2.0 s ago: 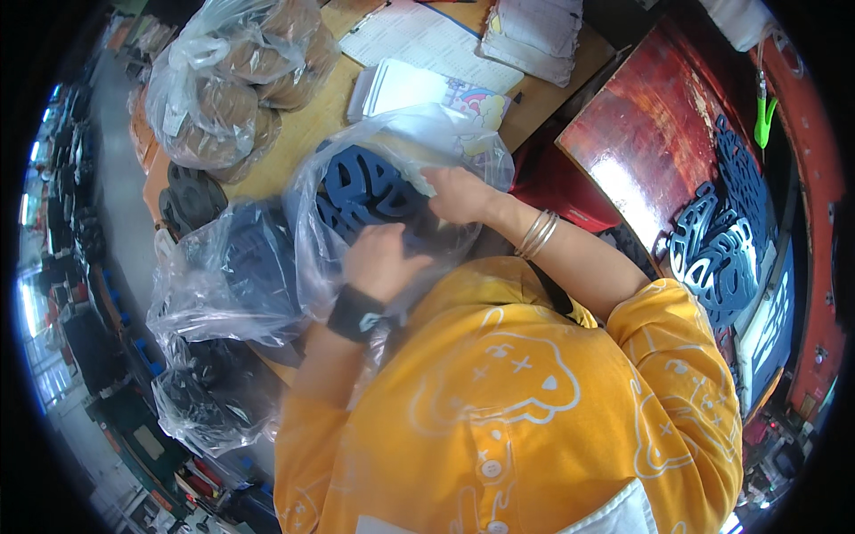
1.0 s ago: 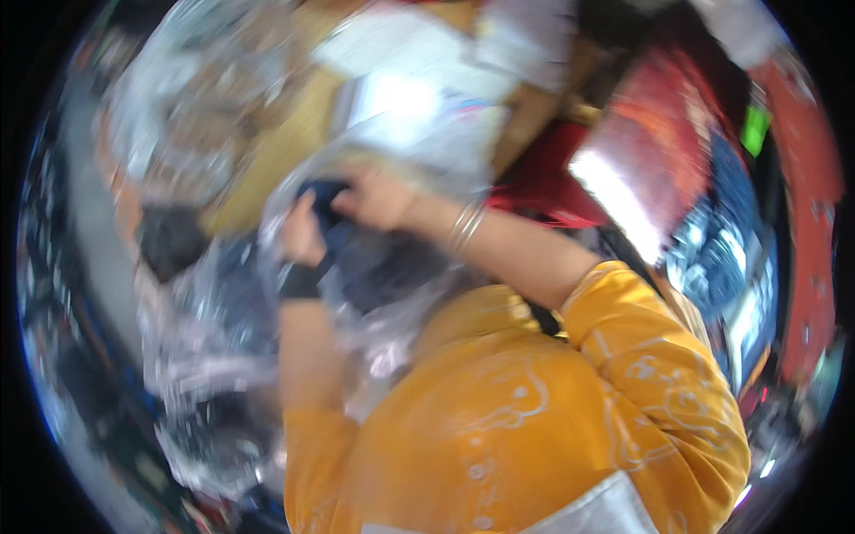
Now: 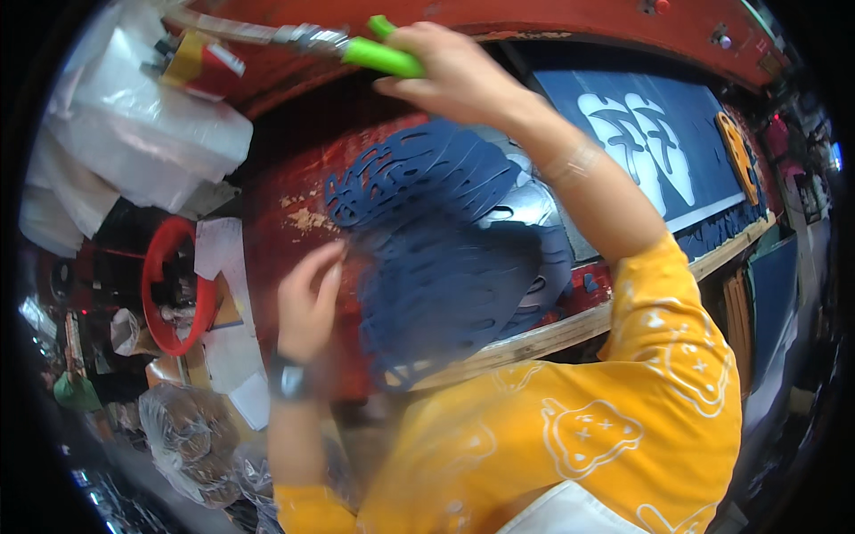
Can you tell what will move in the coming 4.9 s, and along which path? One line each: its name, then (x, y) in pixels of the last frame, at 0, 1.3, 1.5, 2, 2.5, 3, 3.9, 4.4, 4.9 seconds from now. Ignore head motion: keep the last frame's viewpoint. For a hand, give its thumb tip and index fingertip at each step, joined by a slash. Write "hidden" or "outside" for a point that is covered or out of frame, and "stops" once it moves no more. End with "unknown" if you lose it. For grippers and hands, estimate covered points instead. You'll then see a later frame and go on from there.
green air blow gun: (401, 63) (604, 169) (598, 169) (698, 127) (452, 210) (416, 191) (589, 127) (623, 154) (540, 186)
stack of navy cut-out shoe uppers: (421, 174) (465, 193) (464, 189) (284, 206) (339, 281) (333, 290) (448, 272) (460, 263) (322, 327)
left hand: (334, 270)/(335, 249) (439, 175)/(448, 152) (427, 171)/(438, 154) (219, 148)/(223, 117) (265, 231)/(283, 194) (257, 246)/(267, 235) (430, 297)/(457, 222) (423, 278)/(444, 237) (306, 257)/(296, 231)
right hand: (390, 94)/(397, 66) (596, 170)/(606, 157) (594, 170)/(604, 158) (742, 130)/(694, 52) (436, 339)/(400, 298) (386, 286)/(375, 252) (638, 80)/(600, 55) (662, 147)/(635, 95) (626, 301)/(522, 198)

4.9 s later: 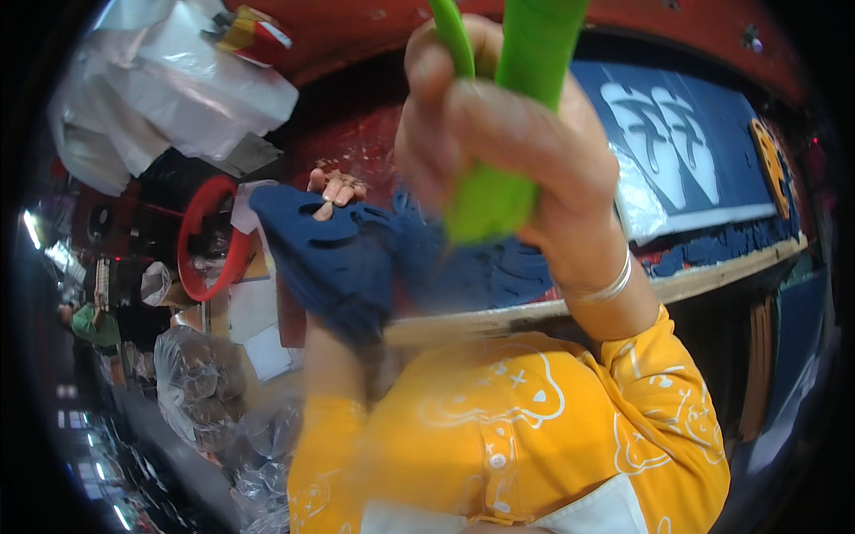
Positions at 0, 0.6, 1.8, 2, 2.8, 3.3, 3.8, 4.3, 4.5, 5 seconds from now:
green air blow gun: (514, 127) (429, 93) (345, 128) stops
stack of navy cut-out shoe uppers: (327, 260) (299, 234) (327, 260) (326, 268) (330, 252) (319, 262) (310, 247) (305, 247) (303, 249) (301, 256)
left hand: (325, 199)/(320, 176) (244, 182)/(242, 167) (277, 298)/(248, 271) (326, 302)/(274, 265) (317, 286)/(293, 264) (310, 287)/(282, 267) (317, 282)/(290, 259) (307, 279)/(288, 258) (286, 274)/(287, 261) (285, 265)/(292, 254)
right hand: (460, 105)/(407, 69) (305, 122)/(298, 93) (354, 230)/(338, 206) (355, 252)/(337, 233) (369, 245)/(343, 204) (347, 257)/(323, 207) (342, 255)/(308, 211) (341, 265)/(325, 254) (333, 264)/(319, 257) (338, 288)/(323, 285)

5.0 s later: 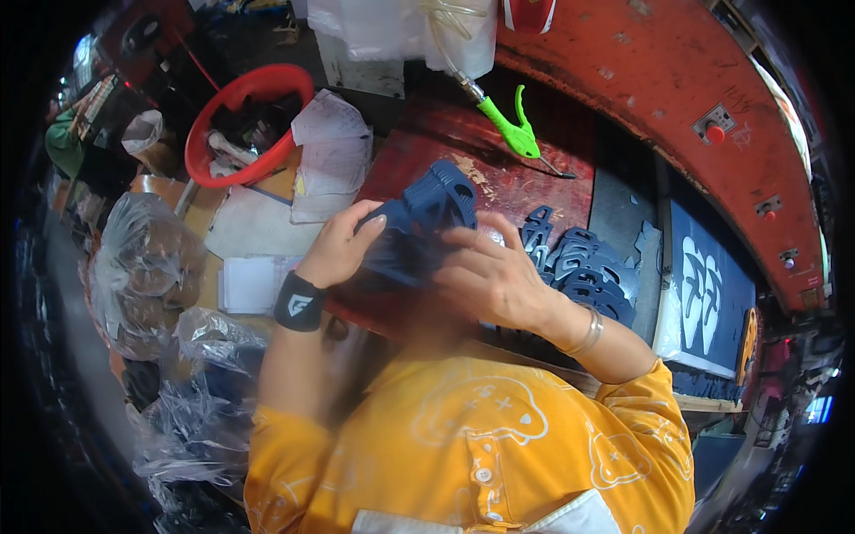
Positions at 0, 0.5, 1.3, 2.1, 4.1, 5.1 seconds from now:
stack of navy cut-out shoe uppers: (417, 227) (422, 228) (424, 255) (420, 247) (427, 237) (419, 264)
left hand: (382, 221)/(388, 212) (400, 246)/(395, 214) (389, 276)/(372, 230) (371, 288)/(352, 231) (393, 278)/(373, 239) (403, 280)/(385, 251)
right hand: (453, 287)/(447, 278) (464, 265)/(456, 237) (458, 274)/(462, 184) (466, 261)/(463, 205) (480, 248)/(479, 174) (458, 280)/(433, 221)

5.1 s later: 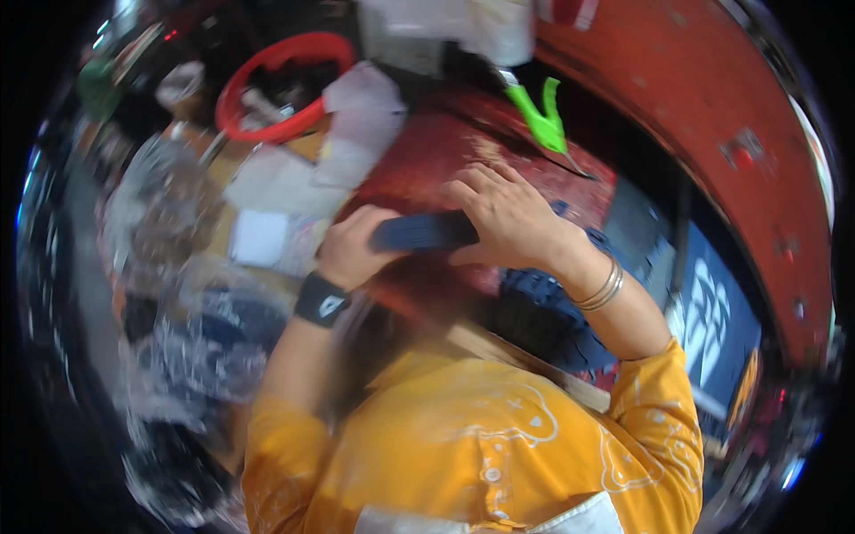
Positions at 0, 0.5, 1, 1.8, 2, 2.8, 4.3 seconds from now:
green air blow gun: (541, 123) (541, 123) (541, 123) (541, 123) (541, 123) (541, 123) (691, 288)
clear plastic bag: (227, 320) (200, 353) (209, 356) (208, 359) (211, 357) (223, 351) hidden
stack of navy cut-out shoe uppers: (425, 232) (315, 315) (222, 367) (225, 359) (220, 355) (200, 342) hidden
stack of navy cut-out shoe uppers: (561, 314) (561, 314) (561, 314) (561, 314) (561, 314) (561, 314) (618, 300)
left hand: (407, 248)/(395, 217) (220, 312)/(205, 301) (268, 416)/(246, 380) (254, 434)/(244, 416) (259, 411)/(243, 386) (266, 396)/(249, 374) (599, 269)/(615, 256)
right hand: (462, 255)/(445, 193) (347, 302)/(332, 263) (206, 351)/(215, 357) (216, 348)/(221, 345) (224, 351)/(227, 337) (261, 360)/(245, 341) (687, 287)/(700, 291)

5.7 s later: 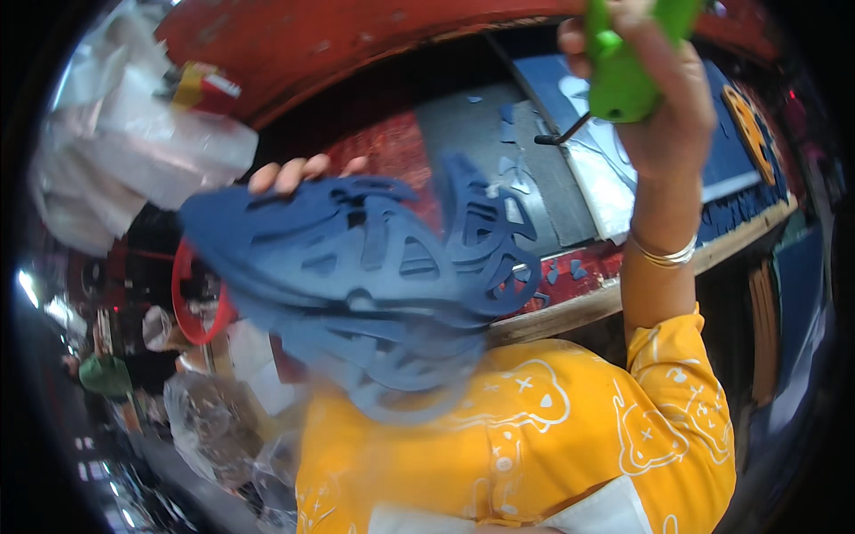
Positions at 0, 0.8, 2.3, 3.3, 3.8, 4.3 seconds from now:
green air blow gun: (631, 67) (381, 191) (348, 150) stops
stack of navy cut-out shoe uppers: (361, 274) (343, 257) (342, 183) (374, 263) (376, 263) (369, 260)
left hand: (261, 227)/(261, 191) (316, 214)/(321, 188) (323, 197)/(300, 165) (368, 299)/(317, 245) (366, 296)/(331, 259) (370, 297)/(330, 254)
right hand: (650, 26)/outside (324, 243)/(322, 212) (373, 199)/(373, 150) (429, 248)/(380, 176) (426, 278)/(397, 182) (407, 282)/(384, 192)

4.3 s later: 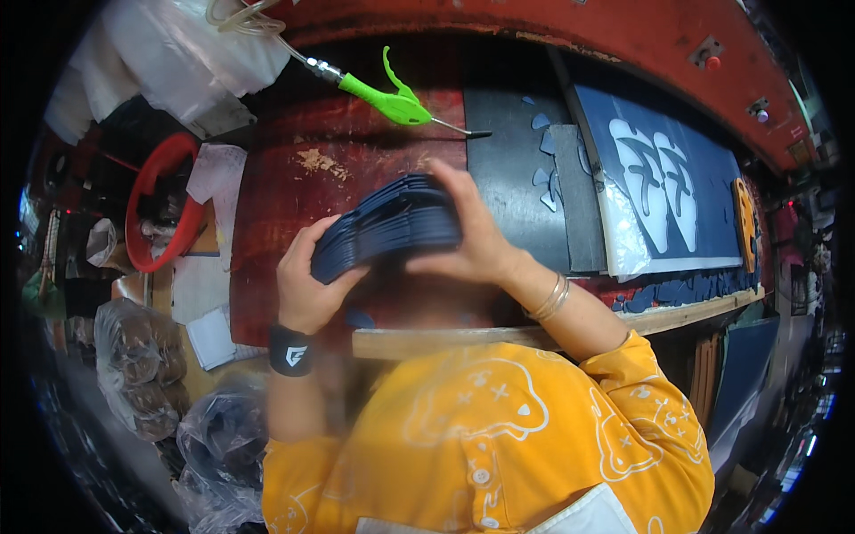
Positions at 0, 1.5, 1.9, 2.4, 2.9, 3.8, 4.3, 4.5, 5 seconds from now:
clear plastic bag: (224, 445) (224, 445) (224, 445) (224, 445) (224, 445) (224, 445) (224, 445) (238, 451) (266, 428)
stack of navy cut-out shoe uppers: (387, 230) (372, 205) (388, 232) (375, 241) (372, 237) (356, 260) (245, 396) (219, 437) (228, 432)
left hand: (369, 270)/(339, 209) (337, 211)/(344, 203) (370, 279)/(352, 228) (335, 294)/(300, 231) (346, 279)/(319, 230) (361, 290)/(324, 255) (238, 419)/(200, 407) (231, 437)/(217, 446) (281, 384)/(273, 379)
right hand: (416, 264)/(430, 161) (431, 318)/(429, 279) (425, 234)/(399, 170) (434, 258)/(424, 164) (411, 269)/(404, 178) (397, 258)/(342, 209) (265, 396)/(222, 374) (218, 452)/(213, 418) (203, 424)/(222, 428)

